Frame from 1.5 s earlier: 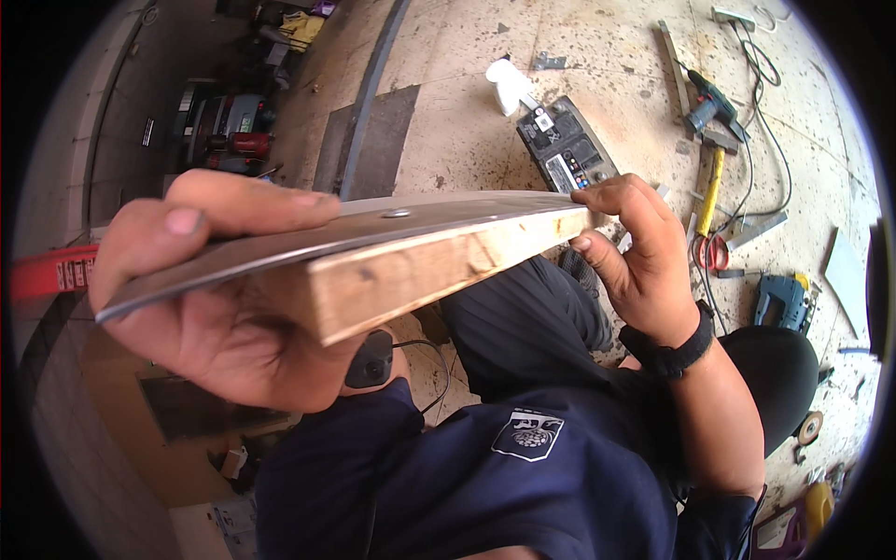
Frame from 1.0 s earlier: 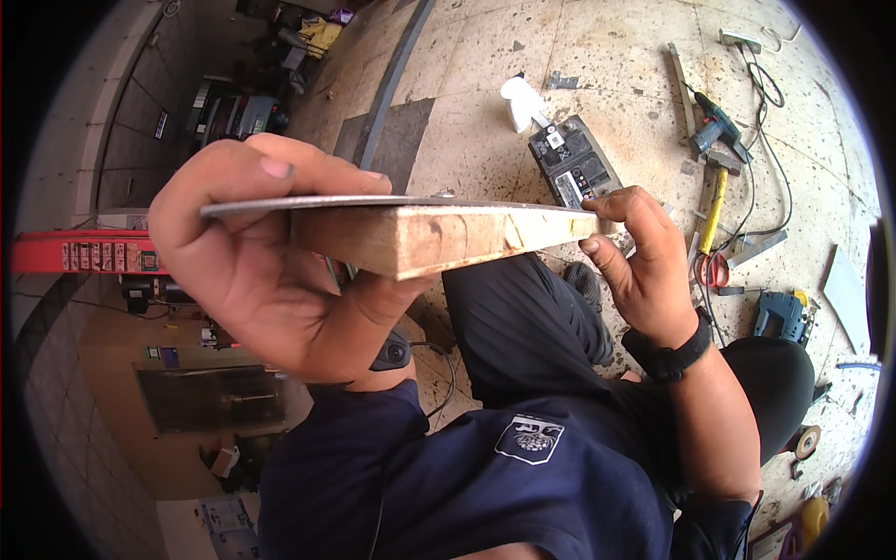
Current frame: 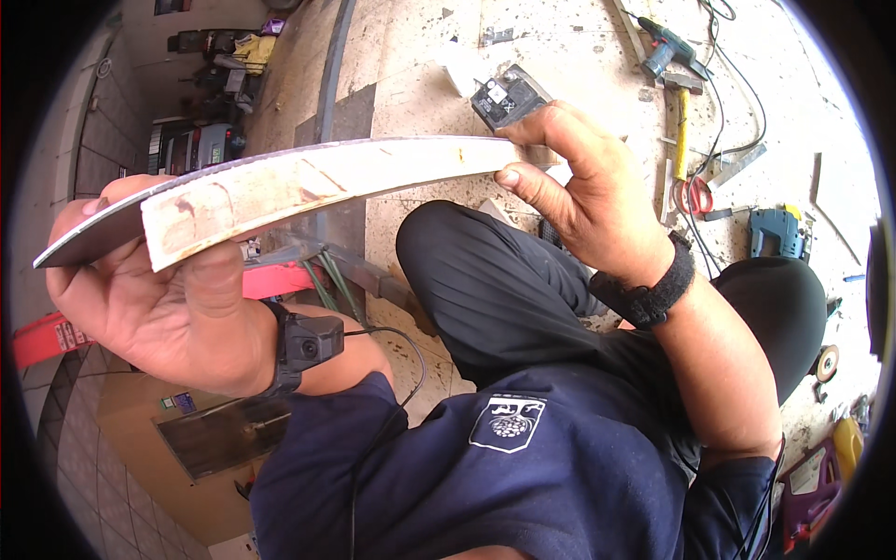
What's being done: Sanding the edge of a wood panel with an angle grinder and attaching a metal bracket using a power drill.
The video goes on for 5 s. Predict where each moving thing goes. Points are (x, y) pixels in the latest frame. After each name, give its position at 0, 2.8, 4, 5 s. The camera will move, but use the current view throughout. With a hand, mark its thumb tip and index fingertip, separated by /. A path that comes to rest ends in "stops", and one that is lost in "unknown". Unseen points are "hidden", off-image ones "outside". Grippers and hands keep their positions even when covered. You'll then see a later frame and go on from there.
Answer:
grey wood panel with dark metal sheet backing: (329, 175) hidden (280, 188) (213, 181)
bent metal bracket: (724, 161) hidden (356, 77) (341, 83)
right hand: (498, 177)/(519, 148) (721, 153)/(727, 154) (343, 125)/(308, 20) (349, 175)/(307, 136)

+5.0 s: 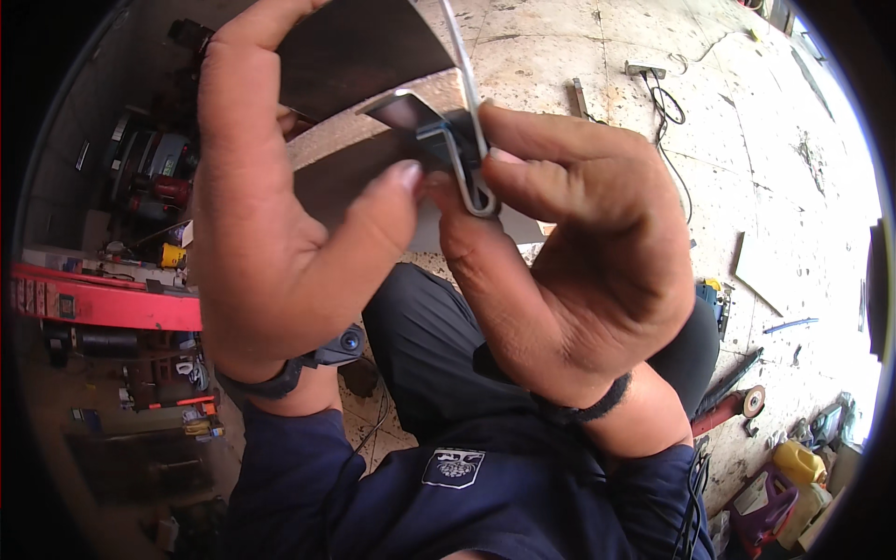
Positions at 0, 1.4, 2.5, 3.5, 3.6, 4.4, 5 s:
grey wood panel with dark metal sheet backing: (350, 165) (412, 202) (415, 187) (432, 196) (333, 132) (366, 191) (391, 150)
bent metal bracket: (455, 140) (470, 137) (483, 148) (468, 92) (467, 93) (509, 155) (493, 157)
left hand: (380, 158)/outside (381, 127)/outside (392, 95)/(366, 74) (294, 73)/(255, 36) (295, 73)/(256, 37) (337, 77)/(303, 56) (320, 60)/(292, 46)
right hand: (458, 210)/(497, 174) (479, 186)/(510, 156) (497, 180)/(519, 176) (462, 143)/(504, 112) (461, 144)/(503, 113) (516, 175)/(533, 171) (501, 177)/(517, 172)

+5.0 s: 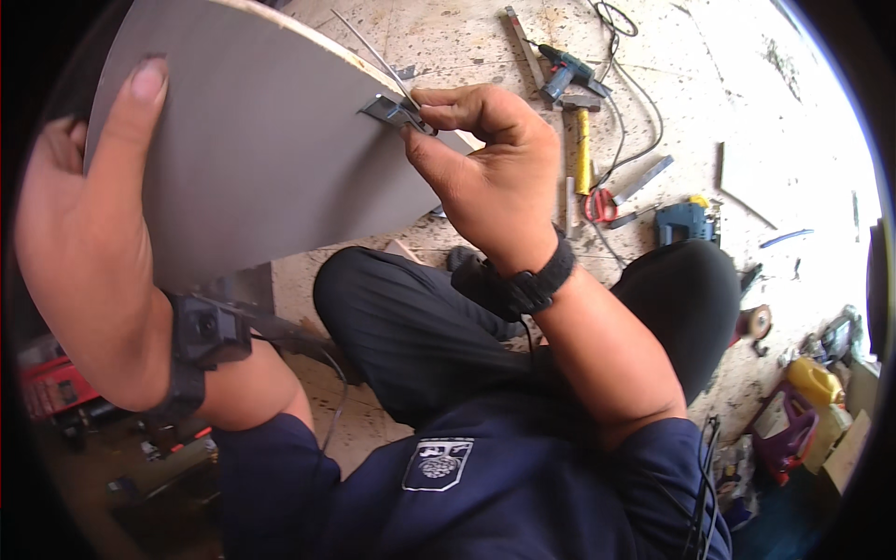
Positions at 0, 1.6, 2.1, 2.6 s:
grey wood panel with dark metal sheet backing: (266, 147) (244, 153) (247, 152) (262, 147)
bent metal bracket: (396, 111) (372, 105) (377, 105) (434, 132)
right hand: (412, 132)/(430, 121) (395, 129)/(411, 120) (404, 130)/(418, 118) (452, 152)/(454, 143)

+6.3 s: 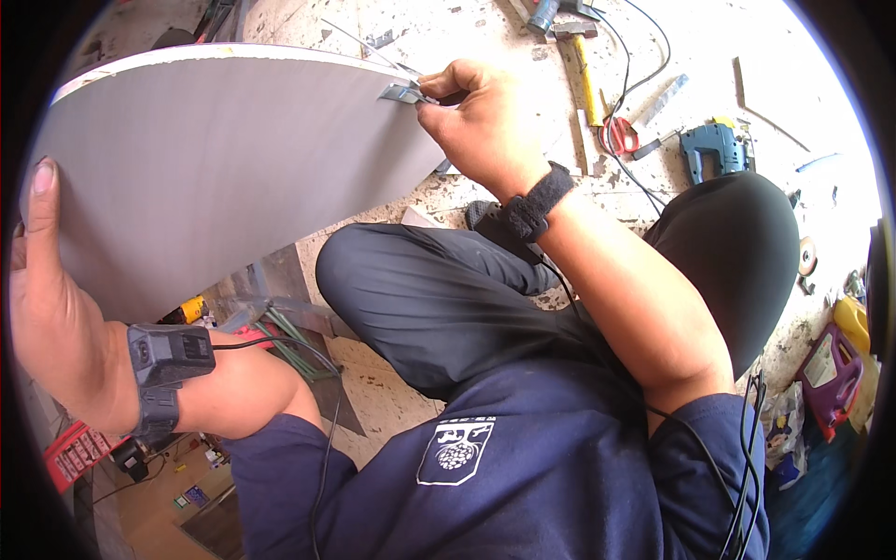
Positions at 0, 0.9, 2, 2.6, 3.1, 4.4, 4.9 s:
grey wood panel with dark metal sheet backing: hidden (207, 167) (177, 181) (167, 194) (146, 208) (229, 170) (229, 198)
bent metal bracket: (406, 92) (358, 85) hidden (272, 93) (170, 116) hidden hidden
right hand: (425, 108)/(424, 95) (390, 100)/(387, 84) unknown

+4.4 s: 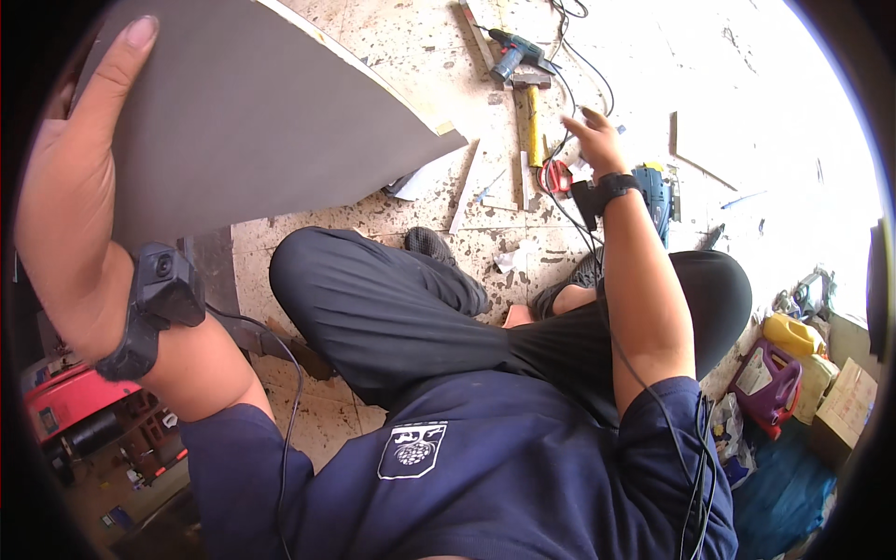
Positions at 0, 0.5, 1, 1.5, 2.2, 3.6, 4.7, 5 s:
grey wood panel with dark metal sheet backing: (252, 119) (222, 160) (396, 140) (404, 133) (372, 132) (366, 136) (427, 129) (408, 131)
right hand: (543, 121)/(558, 106) (456, 128)/(460, 100) (478, 113)/(487, 100) (506, 113)/(495, 74) (550, 122)/(559, 104) (545, 120)/(553, 104) (553, 122)/(556, 102) (553, 121)/(556, 101)

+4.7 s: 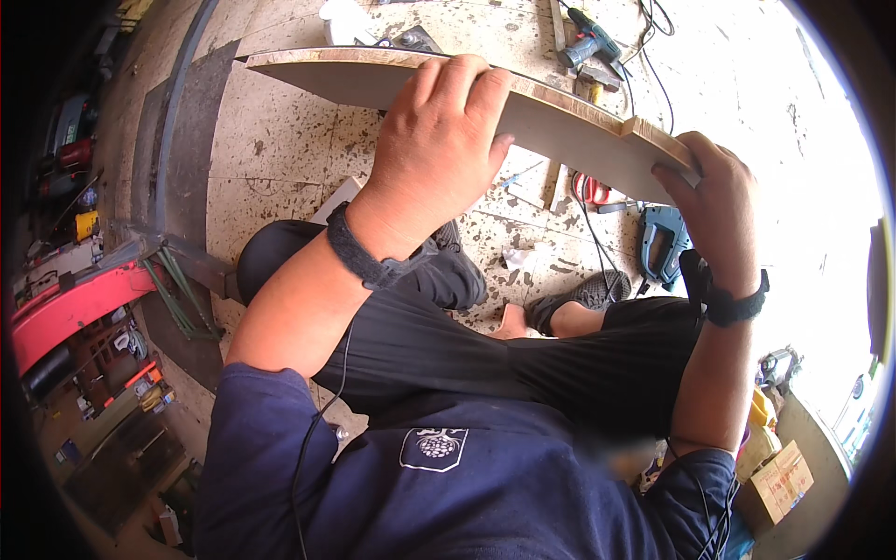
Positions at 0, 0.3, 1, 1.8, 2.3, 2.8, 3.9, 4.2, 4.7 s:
grey wood panel with dark metal sheet backing: (525, 115) (500, 107) (422, 83) (487, 103) (487, 104) (489, 106) (483, 102) (468, 99) (446, 92)
left hand: (501, 136)/(512, 79) (476, 120)/(469, 70) (522, 153)/(538, 92) (461, 116)/(444, 67) (459, 119)/(460, 69) (451, 115)/(455, 67) (427, 95)/(399, 56) (330, 78)/(282, 61) (305, 95)/(255, 56)

